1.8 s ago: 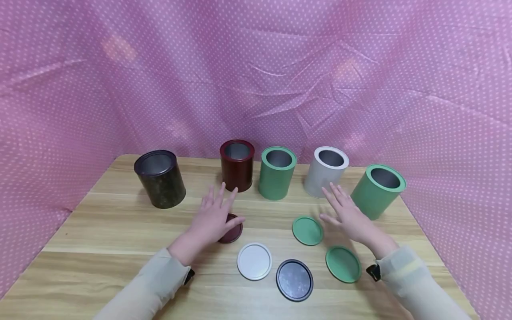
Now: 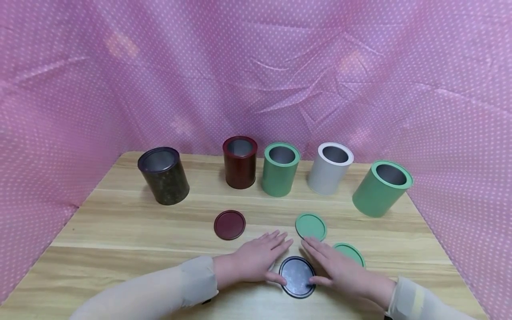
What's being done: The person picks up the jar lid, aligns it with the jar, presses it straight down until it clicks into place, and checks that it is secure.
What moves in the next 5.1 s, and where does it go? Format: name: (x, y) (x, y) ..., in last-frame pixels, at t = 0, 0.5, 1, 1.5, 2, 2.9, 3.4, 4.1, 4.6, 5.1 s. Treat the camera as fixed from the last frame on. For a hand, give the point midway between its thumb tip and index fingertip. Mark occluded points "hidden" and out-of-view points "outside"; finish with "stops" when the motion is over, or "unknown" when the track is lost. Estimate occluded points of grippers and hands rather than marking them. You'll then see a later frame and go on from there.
black round metal lid: (298, 276) (298, 276) (296, 275) (294, 275) (294, 273) (276, 244) (254, 219) (223, 194) (196, 179) (169, 164)
left hand: (286, 260) (284, 270) (284, 270) (283, 270) (282, 268) (265, 240) (243, 218) (211, 196) (184, 182) (158, 164)
right hand: (300, 260) (300, 273) (298, 272) (294, 272) (294, 269) (278, 240) (260, 215) (229, 193) (203, 178) (176, 162)

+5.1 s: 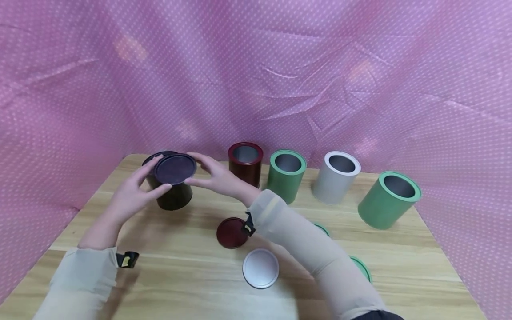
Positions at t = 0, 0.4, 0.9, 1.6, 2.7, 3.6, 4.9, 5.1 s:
black round metal lid: (175, 169) (157, 160) (157, 159) (162, 159) (163, 165) stops
left hand: (164, 169) (145, 162) (144, 158) (148, 159) (150, 163) stops
right hand: (182, 168) (164, 159) (165, 157) (169, 157) (169, 162) (168, 161) unknown

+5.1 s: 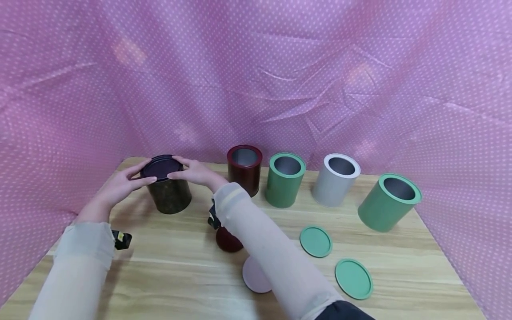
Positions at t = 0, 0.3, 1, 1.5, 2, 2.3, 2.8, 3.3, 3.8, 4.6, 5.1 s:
left hand: (150, 166) (151, 165) (153, 163) (153, 164) (152, 166) (151, 167) (150, 167) (153, 166) (185, 177) (220, 205) (225, 221)

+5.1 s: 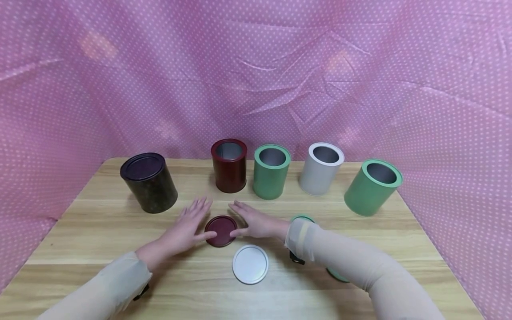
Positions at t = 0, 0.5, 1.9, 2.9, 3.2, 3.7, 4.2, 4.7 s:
dark red round lid: (221, 231) (221, 231) (221, 231) (220, 226) (221, 221) (219, 210) (219, 194) (220, 183)
left hand: (211, 216) (212, 225) (212, 231) (213, 226) (214, 222) (209, 208) (209, 194) (211, 182)
right hand: (226, 218) (227, 223) (225, 229) (224, 224) (224, 220) (224, 207) (225, 193) (227, 181)

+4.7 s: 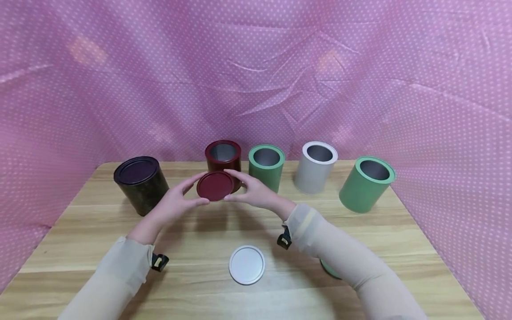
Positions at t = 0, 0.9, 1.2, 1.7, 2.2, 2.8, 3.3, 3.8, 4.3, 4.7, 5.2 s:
dark red round lid: (215, 186) (221, 165) (223, 158) (222, 149) (222, 140) (221, 138) (223, 141) (223, 146) (222, 149) stops
left hand: (205, 185) (210, 164) (211, 156) (211, 149) (210, 140) (210, 138) (213, 142) (212, 146) (211, 148) stops
right hand: (221, 184) (226, 163) (227, 156) (226, 148) (225, 140) (224, 136) (226, 141) (225, 145) (225, 147) (226, 151) (226, 151)

